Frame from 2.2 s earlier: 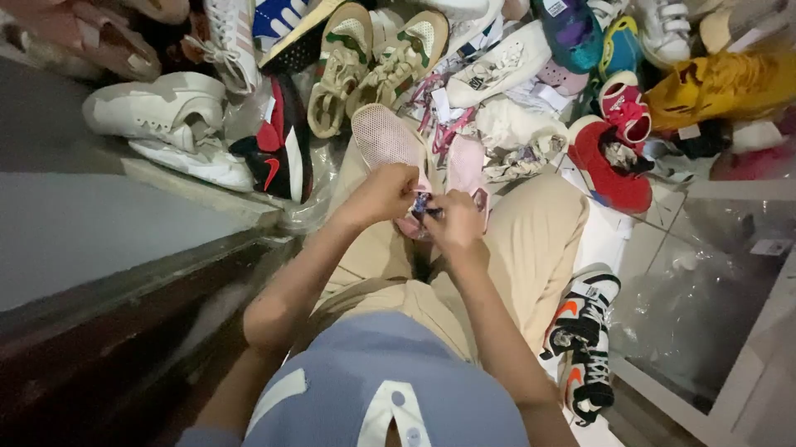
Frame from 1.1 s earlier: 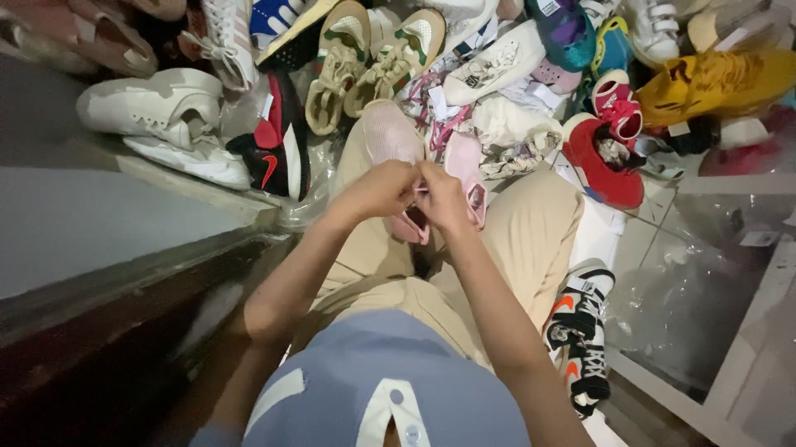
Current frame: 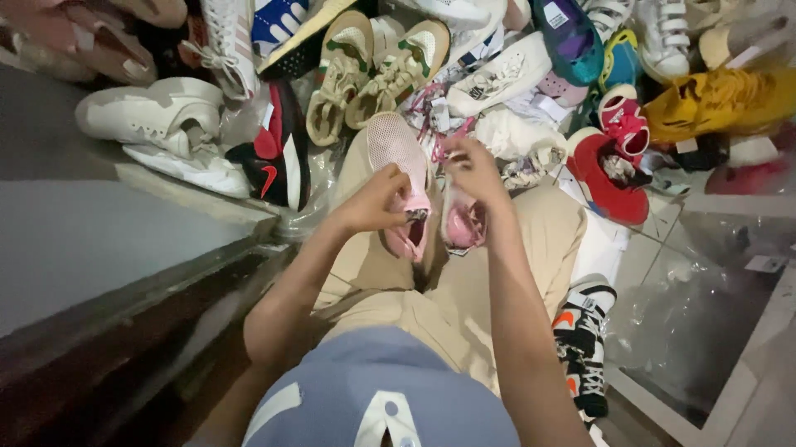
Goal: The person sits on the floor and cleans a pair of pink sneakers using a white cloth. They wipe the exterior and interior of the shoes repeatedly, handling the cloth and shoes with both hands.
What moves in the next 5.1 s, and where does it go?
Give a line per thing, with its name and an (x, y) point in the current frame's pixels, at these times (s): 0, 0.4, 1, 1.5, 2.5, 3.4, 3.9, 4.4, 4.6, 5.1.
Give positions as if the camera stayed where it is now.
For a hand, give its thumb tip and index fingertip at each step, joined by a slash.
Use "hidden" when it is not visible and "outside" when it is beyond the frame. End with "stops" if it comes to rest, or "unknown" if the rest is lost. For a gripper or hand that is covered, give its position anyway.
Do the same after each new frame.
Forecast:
small crumpled newspaper wad: hidden (437, 110) (478, 144) (492, 156) (407, 224) (409, 220) stops
crumpled white paper piece: hidden hidden hidden hidden hidden hidden (446, 130) (479, 139) (486, 146) (486, 182)
pink shoelace: (442, 124) (442, 124) (442, 124) (442, 124) (442, 124) (442, 124) (442, 124) (443, 139) (446, 142) (435, 145)
right hand: (446, 171)/(440, 145) (434, 138)/(437, 122) (479, 155)/(480, 133) (484, 156)/(489, 150) (411, 227)/(411, 226) (444, 125)/(441, 118) (445, 142)/(452, 131) (466, 144)/(484, 118) (474, 156)/(490, 141) (493, 156)/(495, 143)

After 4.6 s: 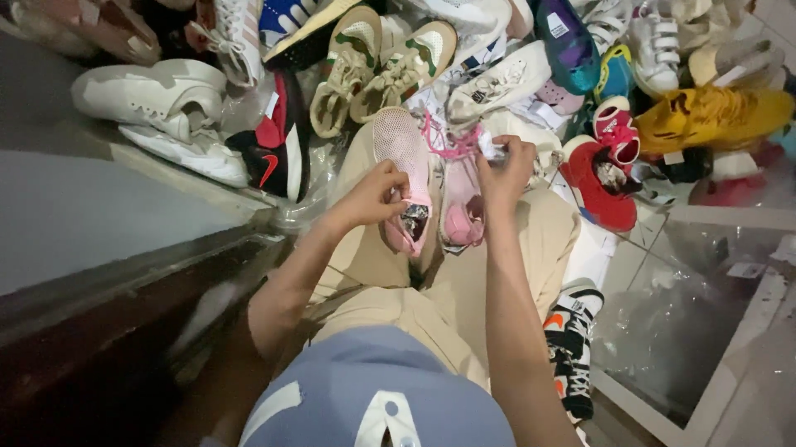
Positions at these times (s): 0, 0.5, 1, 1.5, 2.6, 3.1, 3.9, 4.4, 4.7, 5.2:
crumpled white paper piece: (491, 147) (492, 180) (417, 212) (413, 211) (407, 213) (406, 216) (404, 211) (392, 231) stops
left hand: (406, 207)/(402, 197) (407, 208)/(402, 197) (407, 204)/(404, 196) (408, 205)/(405, 198) (401, 207)/(403, 203) (394, 212)/(380, 208) (388, 220)/(371, 224) (386, 235)/(369, 236) (389, 228)/(370, 229) (395, 212)/(393, 147)
right hand: (479, 156)/(496, 141) (500, 154)/(503, 142) (401, 217)/(406, 206) (417, 256)/(408, 226) (407, 226)/(426, 193) (396, 240)/(421, 188) (394, 220)/(409, 179) (396, 214)/(410, 180) (398, 212)/(404, 178) (406, 207)/(432, 166)

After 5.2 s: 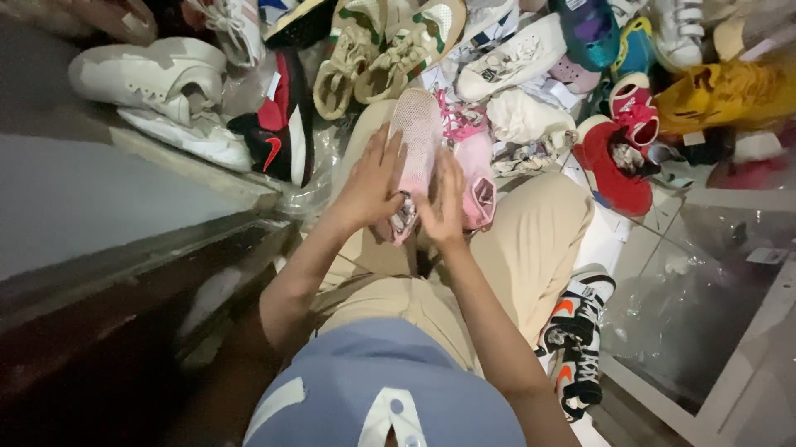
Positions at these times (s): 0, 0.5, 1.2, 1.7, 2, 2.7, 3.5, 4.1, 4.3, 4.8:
pink mesh sneaker: (414, 158) (406, 154) (413, 161) (431, 167) (491, 190) (526, 200) (547, 190) stops
pink mesh sneaker: (476, 178) (476, 178) (476, 178) (476, 178) (473, 177) (467, 176) (470, 197) (475, 205) stops
crumpled white paper piece: (403, 216) (408, 210) (416, 201) (422, 206) (513, 201) (522, 206) (511, 211) stops
left hand: (401, 198)/(399, 131) (400, 193)/(389, 134) (405, 188)/(383, 131) (415, 186)/(410, 133) (457, 180)/(462, 149) (466, 225)/(470, 204) (451, 251)/(463, 228) (421, 122)/(399, 94) (416, 125)/(402, 104) (414, 122)/(404, 105)
right hand: (413, 193)/(439, 150) (374, 195)/(397, 146) (409, 202)/(432, 161) (402, 245)/(422, 216) (467, 239)/(498, 237) (490, 210)/(510, 215) (457, 204)/(489, 191) (498, 161)/(523, 140) (481, 134)/(515, 97) (496, 143)/(518, 137)

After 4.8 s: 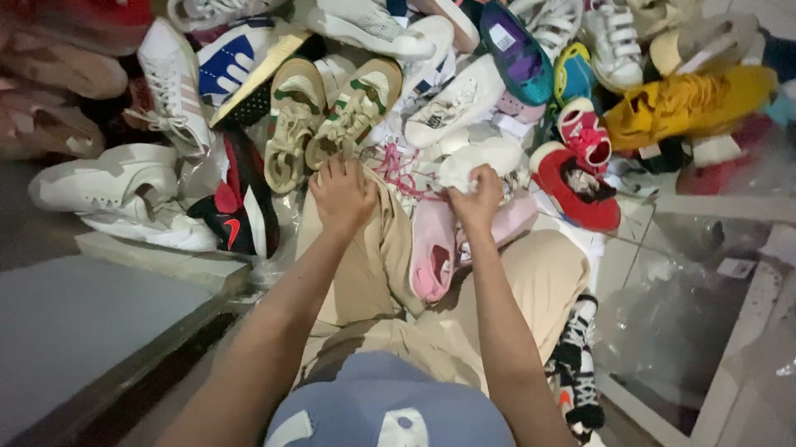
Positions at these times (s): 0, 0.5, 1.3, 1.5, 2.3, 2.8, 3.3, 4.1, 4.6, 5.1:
white cloth bundle with clear plastic insert: (479, 164) (473, 220) (427, 248) (421, 242) (398, 234) (419, 226) (426, 224) (421, 244) (389, 229) (440, 235)
left hand: (366, 181)/(353, 166) (367, 184)/(350, 170) (408, 213)/(422, 222) (403, 212)/(414, 200) (386, 207)/(386, 198) (398, 234)/(387, 202) (368, 241)/(381, 199) (421, 269)/(402, 208) (412, 260)/(417, 236) (409, 265)/(416, 261)
right hand: (453, 186)/(471, 180) (456, 251)/(475, 257) (428, 293)/(435, 285) (432, 297)/(430, 285) (406, 289)/(406, 263) (448, 265)/(446, 247) (502, 243)/(484, 227) (422, 285)/(445, 238) (404, 281)/(411, 248) (418, 278)/(458, 237)

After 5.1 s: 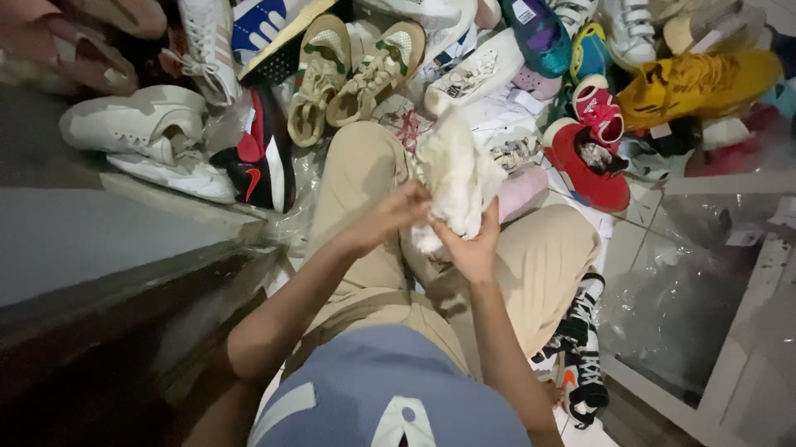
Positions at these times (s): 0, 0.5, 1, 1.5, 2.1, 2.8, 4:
white cloth bundle with clear plastic insert: (454, 180) (400, 230) (392, 225) (407, 214) (396, 239) (414, 184) (454, 125)
left hand: (424, 201)/(430, 202) (399, 221)/(403, 198) (402, 213)/(391, 184) (421, 219)/(391, 181) (407, 239)/(400, 202) (382, 144)/(373, 130) (398, 165)/(392, 138)
right hand: (429, 226)/(471, 186) (415, 258)/(413, 240) (382, 268)/(411, 215) (399, 248)/(416, 214) (376, 285)/(379, 245) (389, 215)/(421, 211) (494, 149)/(523, 145)

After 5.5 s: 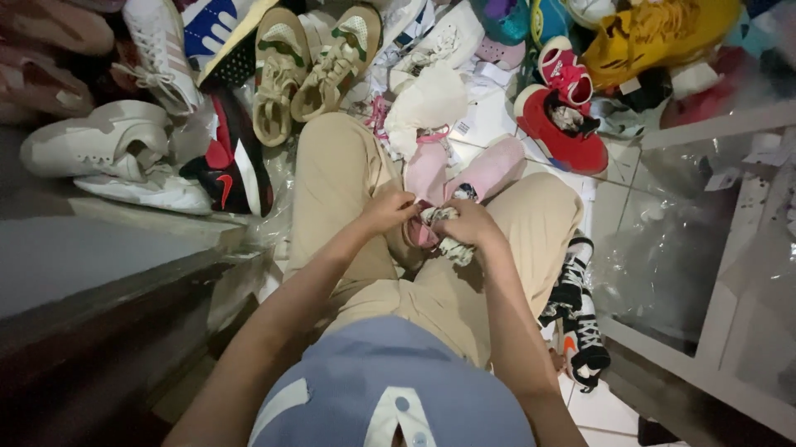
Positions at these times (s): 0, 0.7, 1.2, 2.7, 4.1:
pink mesh sneaker: (423, 187) (418, 185) (417, 180) (419, 168) (418, 175)
large crumpled newspaper wad: (448, 235) (434, 230) (430, 230) (450, 211) (426, 223)
left hand: (420, 207)/(409, 212) (413, 203)/(403, 210) (414, 214)/(411, 216) (429, 199)/(428, 206) (416, 198)/(424, 191)
right hand: (432, 227)/(440, 209) (425, 207)/(436, 199) (418, 217)/(428, 204) (440, 207)/(471, 176) (418, 228)/(434, 204)

